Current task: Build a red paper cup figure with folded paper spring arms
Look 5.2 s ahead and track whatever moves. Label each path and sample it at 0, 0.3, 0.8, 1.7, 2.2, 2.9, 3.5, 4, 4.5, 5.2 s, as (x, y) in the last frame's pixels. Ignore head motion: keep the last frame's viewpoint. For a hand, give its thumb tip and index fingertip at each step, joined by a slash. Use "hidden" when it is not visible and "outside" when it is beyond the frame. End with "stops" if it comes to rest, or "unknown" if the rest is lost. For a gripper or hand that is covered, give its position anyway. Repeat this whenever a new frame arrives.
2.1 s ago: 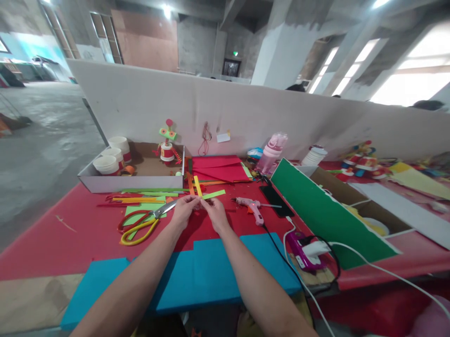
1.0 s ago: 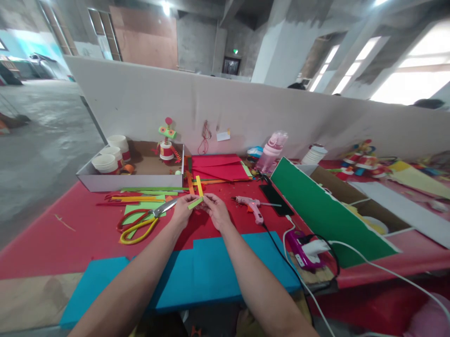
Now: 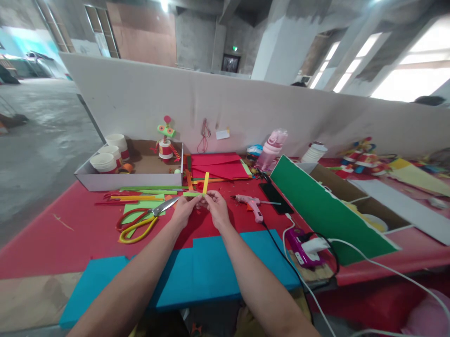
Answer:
right hand: (205, 194)/(207, 194) (202, 196)/(205, 196) (201, 197)/(202, 199) (199, 198)/(201, 197) (203, 196)/(204, 195) (202, 196)/(205, 196) (211, 191)/(211, 194) (217, 190)/(217, 194) (207, 195)/(209, 196) (203, 196)/(204, 196)

